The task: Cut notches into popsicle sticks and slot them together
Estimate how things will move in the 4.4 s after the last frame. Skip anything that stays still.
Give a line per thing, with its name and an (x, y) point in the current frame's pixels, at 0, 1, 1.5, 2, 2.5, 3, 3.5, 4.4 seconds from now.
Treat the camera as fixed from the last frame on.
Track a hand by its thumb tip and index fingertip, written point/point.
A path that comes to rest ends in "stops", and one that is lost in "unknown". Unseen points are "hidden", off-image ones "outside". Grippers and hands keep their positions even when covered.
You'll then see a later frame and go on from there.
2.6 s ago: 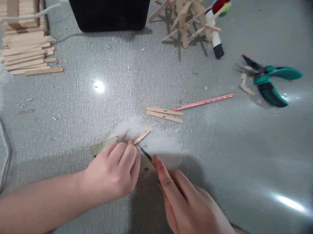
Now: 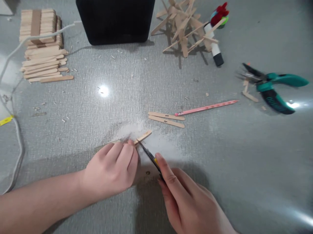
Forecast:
yellow and black utility knife: (160, 168) (159, 168) (158, 168) (157, 167) (157, 168) (155, 163) (155, 163) (153, 160)
left hand: (129, 148)/(132, 145) (128, 149)/(133, 147) (128, 147)/(133, 148) (126, 149)/(129, 146) (117, 148)/(121, 153) (118, 146)/(121, 154) (119, 146)/(122, 154) (119, 145)/(120, 152)
right hand: (165, 183)/(159, 156) (164, 183)/(160, 155) (163, 184)/(157, 157) (168, 185)/(154, 157) (168, 186)/(154, 158) (171, 184)/(150, 154) (174, 186)/(152, 155) (170, 181)/(151, 154)

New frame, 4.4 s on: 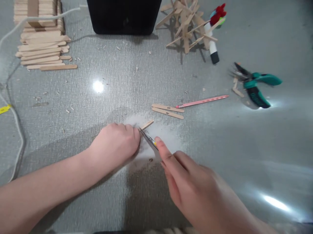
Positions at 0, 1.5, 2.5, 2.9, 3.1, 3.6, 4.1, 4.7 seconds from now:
left hand: (124, 136)/(125, 143) (125, 135)/(123, 136) (130, 137)/(126, 139) (124, 135)/(125, 138) (123, 134)/(125, 137) stops
right hand: (173, 166)/(156, 143) (164, 161)/(154, 139) (164, 161)/(156, 144) (160, 151)/(160, 149) (161, 151)/(158, 147) (163, 151)/(158, 144) (158, 152)/(157, 147) (157, 150)/(155, 146)

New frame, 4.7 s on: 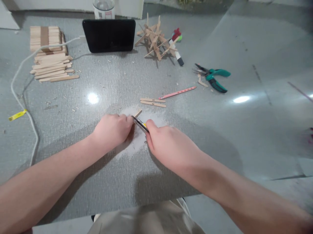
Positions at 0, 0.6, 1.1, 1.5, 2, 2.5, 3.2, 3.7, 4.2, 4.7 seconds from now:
yellow and black utility knife: (148, 131) (153, 134) (208, 138) (234, 153) (207, 145) (186, 139) (188, 122) (196, 122) (193, 123) (213, 140)
wooden popsicle stick: (133, 118) (135, 124) (167, 147) (181, 176) (165, 174) (156, 161) (149, 121) (150, 128) (153, 132) (149, 133)
left hand: (124, 125)/(124, 128) (122, 128)/(121, 132) (156, 152)/(149, 158) (173, 187)/(171, 181) (162, 191)/(161, 183) (151, 177)/(151, 179) (146, 129)/(146, 119) (146, 134)/(154, 115) (145, 129)/(150, 129) (147, 135)/(146, 134)
right hand: (149, 133)/(148, 132) (158, 138)/(160, 142) (193, 144)/(193, 139) (201, 164)/(206, 154) (182, 157)/(183, 147) (167, 156)/(165, 150) (184, 127)/(178, 124) (193, 127)/(189, 117) (188, 127)/(182, 119) (219, 133)/(197, 122)

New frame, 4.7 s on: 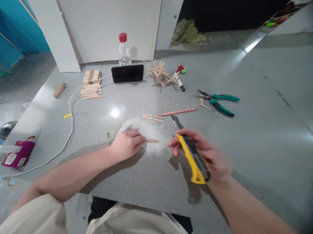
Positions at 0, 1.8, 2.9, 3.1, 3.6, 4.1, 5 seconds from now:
yellow and black utility knife: (191, 151) (171, 178) (162, 161) (162, 161) (161, 160) (160, 157) (158, 150)
wooden popsicle stick: (147, 141) (150, 147) (151, 143) (151, 143) (152, 142) (152, 141) (153, 139)
left hand: (144, 141)/(145, 142) (144, 148)/(144, 149) (146, 146)/(144, 148) (146, 146)/(143, 148) (145, 142)/(143, 148) (144, 141)/(143, 146) (144, 140)/(143, 144)
right hand: (196, 145)/(179, 135) (175, 179)/(164, 161) (164, 169)/(159, 150) (164, 169)/(159, 150) (164, 169)/(160, 151) (162, 163)/(162, 154) (164, 161)/(161, 150)

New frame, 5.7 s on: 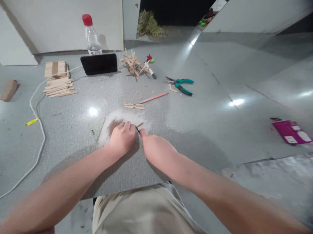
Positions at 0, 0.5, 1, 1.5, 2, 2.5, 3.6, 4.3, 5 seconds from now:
yellow and black utility knife: (141, 135) (141, 134) (142, 135) (141, 133) (142, 134) (146, 136) (160, 131) (160, 132) (163, 131)
wooden popsicle stick: (135, 127) (136, 128) (136, 128) (136, 127) (136, 127) (135, 127) (146, 136) (148, 139) (149, 138)
left hand: (127, 131)/(131, 134) (129, 130)/(131, 133) (130, 129)/(132, 133) (129, 130)/(132, 132) (131, 130)/(132, 132) (128, 128)/(129, 130) (143, 141)/(143, 141) (150, 146)/(147, 144) (146, 146)/(145, 142)
right hand: (151, 144)/(144, 135) (150, 143)/(144, 134) (150, 142)/(144, 135) (150, 142)/(144, 135) (150, 142)/(144, 135) (147, 141)/(146, 134) (149, 134)/(157, 127) (152, 135)/(157, 126) (150, 137)/(157, 130)

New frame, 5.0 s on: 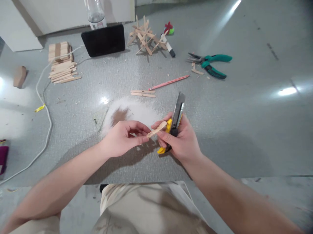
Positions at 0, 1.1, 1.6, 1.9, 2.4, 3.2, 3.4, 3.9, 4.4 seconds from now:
yellow and black utility knife: (173, 125) (172, 125) (172, 125) (172, 125) (172, 125) (170, 123) (169, 124) (170, 122) (171, 137)
wooden popsicle stick: (155, 131) (151, 131) (149, 131) (148, 131) (149, 131) (149, 129) (150, 130) (147, 129) hidden
left hand: (150, 141)/(150, 136) (142, 135)/(145, 132) (146, 136)/(147, 131) (147, 136)/(146, 132) (144, 136)/(146, 132) (147, 132)/(146, 130) (147, 134)/(147, 132) (141, 130)/(144, 130) unknown
right hand: (156, 131)/(165, 123) (156, 127)/(164, 127) (153, 129)/(162, 130) (153, 130)/(162, 129) (153, 130)/(162, 130) (151, 131)/(163, 127) (151, 133)/(162, 127) (155, 128)/(162, 124) (168, 137)/(167, 127)

